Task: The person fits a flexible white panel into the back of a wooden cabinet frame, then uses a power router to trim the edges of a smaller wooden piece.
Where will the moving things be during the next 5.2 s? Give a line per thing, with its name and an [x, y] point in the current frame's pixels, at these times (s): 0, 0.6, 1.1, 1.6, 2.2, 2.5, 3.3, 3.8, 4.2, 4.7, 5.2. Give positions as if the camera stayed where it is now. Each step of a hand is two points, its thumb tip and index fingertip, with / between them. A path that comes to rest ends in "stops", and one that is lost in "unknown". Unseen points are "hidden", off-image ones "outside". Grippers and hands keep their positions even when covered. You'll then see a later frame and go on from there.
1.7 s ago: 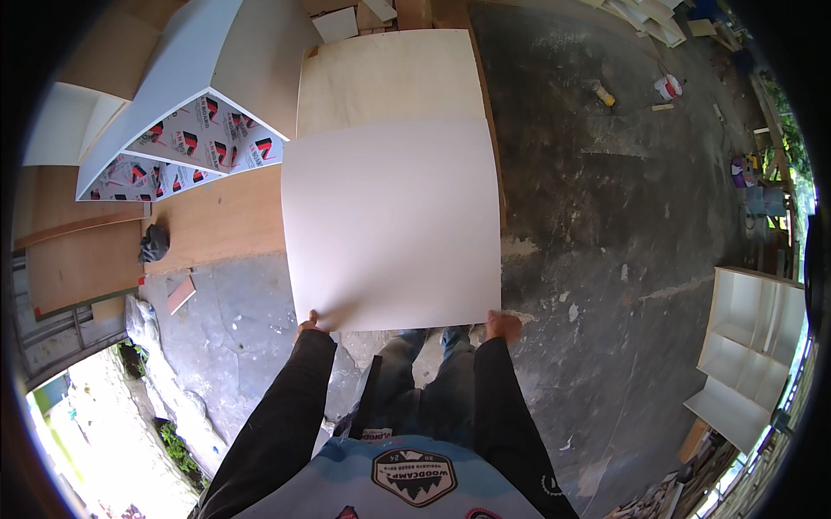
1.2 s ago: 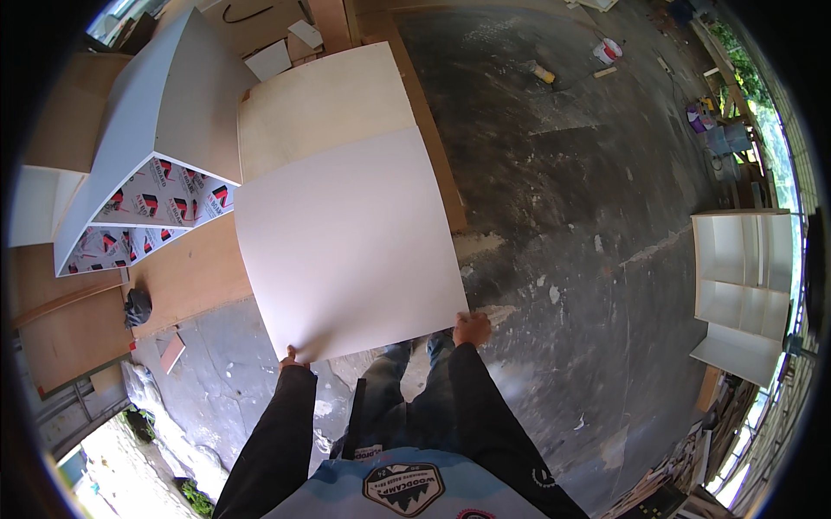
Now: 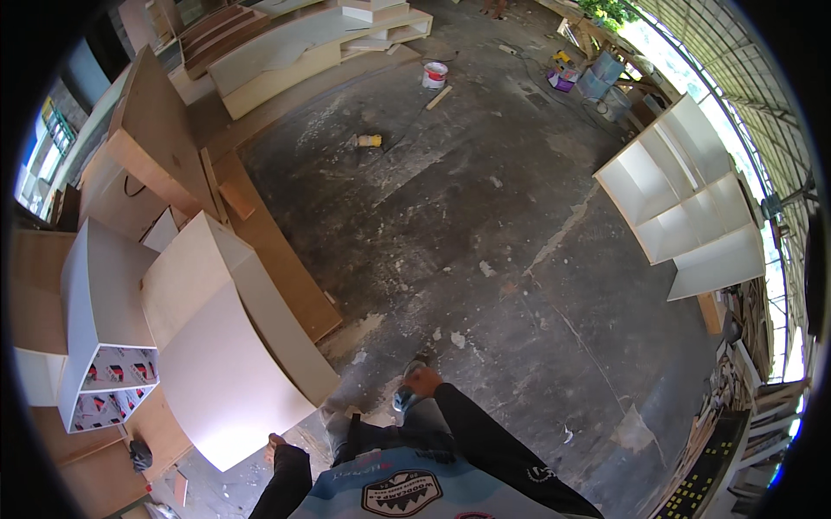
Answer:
cream four-socket power strip: hidden [512, 50] [512, 50] [512, 50] [512, 50] [512, 50] [512, 50] [505, 58] [508, 63] [518, 70] [518, 70]
black drill plug with cord: hidden hidden hidden hidden hidden hidden [511, 54] [510, 64] [514, 66] [527, 71] [540, 72]
left hand: [277, 436]/[277, 442] [368, 362]/[361, 365] [464, 146]/[462, 144] [476, 162]/[472, 164] [492, 102]/[490, 104] [496, 40]/[493, 42] [514, 41]/[511, 41] [513, 33]/[508, 35] stops
right hand: [402, 380]/[413, 380] [461, 308]/[464, 310] [566, 256]/[563, 258] [578, 176]/[576, 178] [559, 105]/[559, 107] [557, 91]/[556, 95] [514, 58]/[517, 61] [511, 65]/[509, 69] [513, 65]/[513, 69] [525, 68]/[529, 73] [527, 74]/[536, 78]

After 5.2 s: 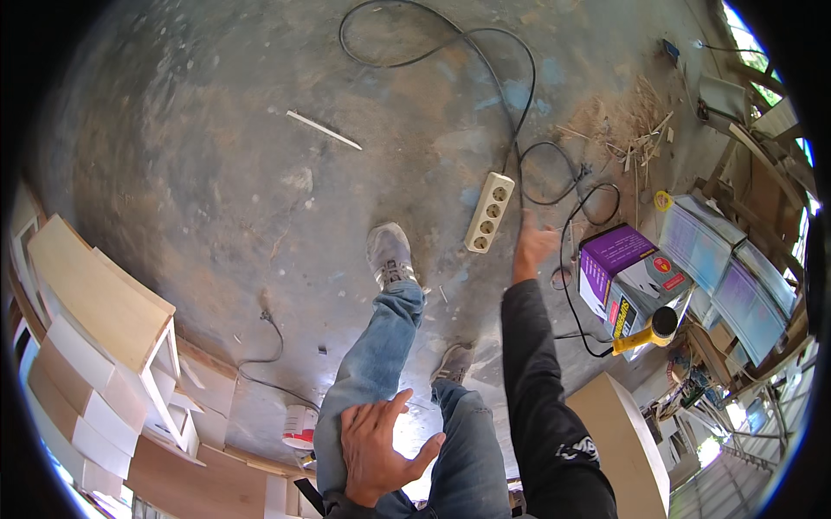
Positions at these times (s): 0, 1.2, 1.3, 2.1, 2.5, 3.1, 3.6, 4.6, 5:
cream four-socket power strip: [490, 213] outside outside outside outside [357, 500] [345, 473] stops
left hand: [440, 435]/[409, 396] [404, 486]/[403, 474] [414, 501]/[410, 493] outside outside [361, 499]/[356, 499] [350, 475]/[343, 473] [372, 496]/[371, 493] [388, 492]/[388, 489]
right hand: [523, 210]/[552, 225] outside outside outside outside [380, 497]/[383, 495] [410, 510]/[415, 510] [416, 497]/[419, 494] [409, 494]/[413, 490]

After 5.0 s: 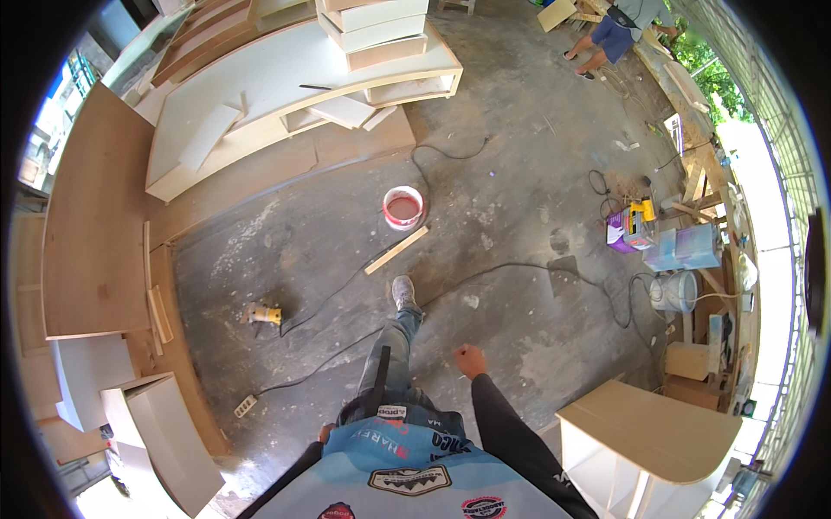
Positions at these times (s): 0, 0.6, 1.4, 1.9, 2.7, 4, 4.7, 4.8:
black router plug with cord: [486, 140] [486, 140] [487, 150] [501, 148] [461, 274] [243, 417] [248, 402] [250, 402]
left hand: [341, 426]/[340, 425] [391, 200]/[390, 201] [461, 292]/[464, 303] [513, 343]/[517, 352] [480, 360]/[473, 363] [286, 432]/[286, 427] [256, 430]/[261, 430] [256, 433]/[261, 432]
right hand: [454, 351]/[457, 353] [495, 225]/[498, 228] [483, 164]/[485, 157] [500, 158]/[499, 158] [459, 275]/[457, 281] [255, 407]/[257, 401] [257, 394]/[257, 389] [258, 393]/[258, 389]

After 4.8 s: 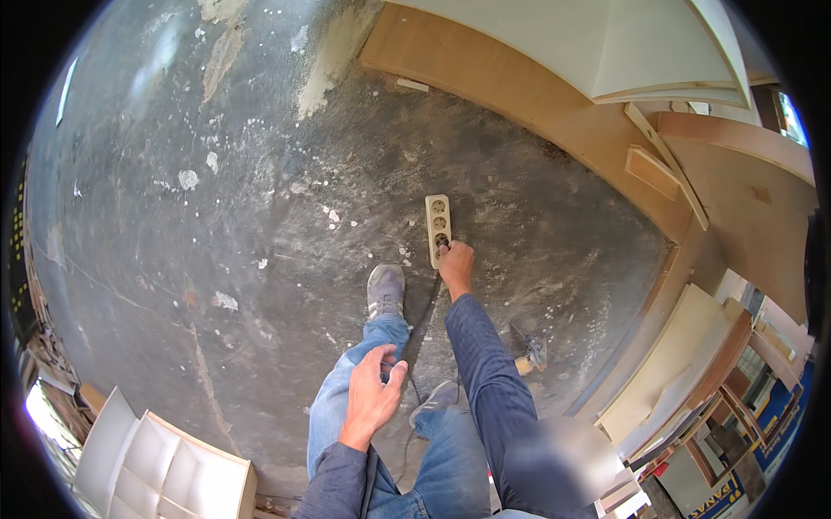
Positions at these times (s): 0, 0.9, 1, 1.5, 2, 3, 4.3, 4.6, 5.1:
yellow trim router with edge guide: [530, 361] [530, 361] [530, 361] [510, 356] [545, 412] hidden hidden hidden hidden
left hand: [402, 366]/[392, 349] [379, 372]/[376, 355] [389, 383]/[384, 367] [409, 417]/[399, 399] [393, 445]/[393, 435] unknown
right hand: [441, 245]/[448, 250] [493, 293]/[494, 301] [516, 337]/[517, 344] [496, 354]/[519, 357] [521, 409]/[553, 398] unknown

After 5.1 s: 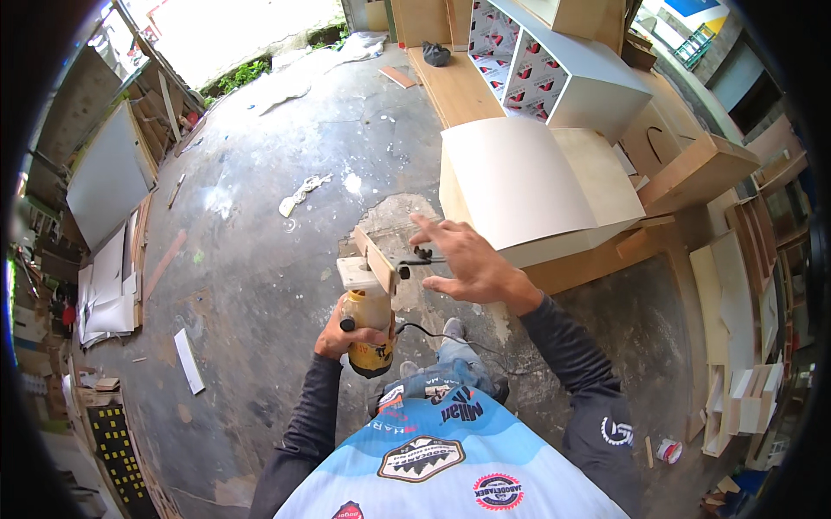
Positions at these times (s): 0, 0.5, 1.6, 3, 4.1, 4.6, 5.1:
yellow trim router with edge guide: [369, 322] [408, 312] [386, 303] [365, 282] [372, 248] [370, 244] [378, 239]
left hand: [381, 340]/[385, 297] [419, 335]/[422, 282] [374, 329]/[417, 296] [341, 282]/[401, 276] [349, 253]/[398, 242] [352, 246]/[403, 230] [357, 243]/[412, 222]
right hand: [428, 279]/[412, 223] [457, 302]/[433, 264] [421, 337]/[445, 288] [401, 299]/[413, 263] [426, 232]/[419, 229] [422, 225]/[420, 226] [427, 224]/[423, 227]

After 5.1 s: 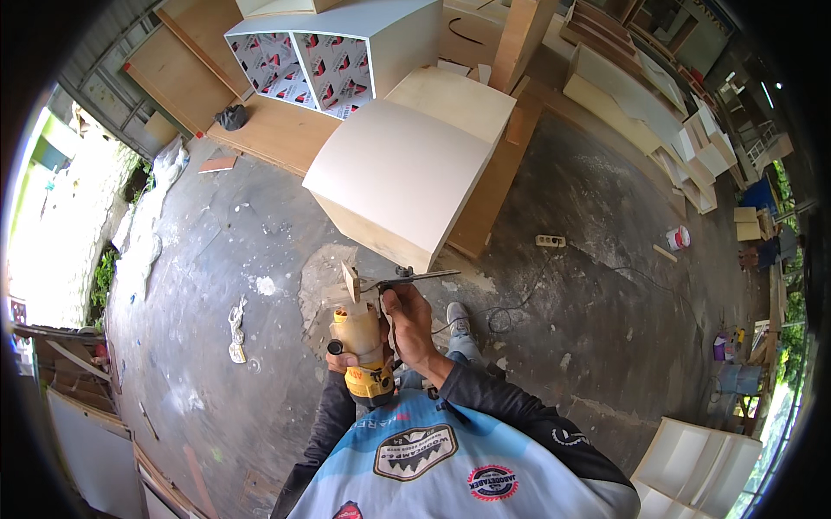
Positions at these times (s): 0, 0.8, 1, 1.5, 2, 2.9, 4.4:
yellow trim router with edge guide: [361, 343] [361, 339] [372, 331] [443, 242] [539, 284] [463, 312] [397, 251]
left hand: [351, 364]/[368, 298] [351, 351]/[376, 289] [355, 343]/[380, 294] [442, 228]/[449, 227] [540, 233]/[561, 242] [396, 225]/[432, 188] [353, 232]/[390, 205]
right hand: [387, 292]/[383, 295] [389, 283]/[388, 292] [408, 273]/[403, 286] [455, 352]/[447, 362] [482, 281]/[500, 265] [441, 309]/[466, 305] [380, 269]/[421, 252]

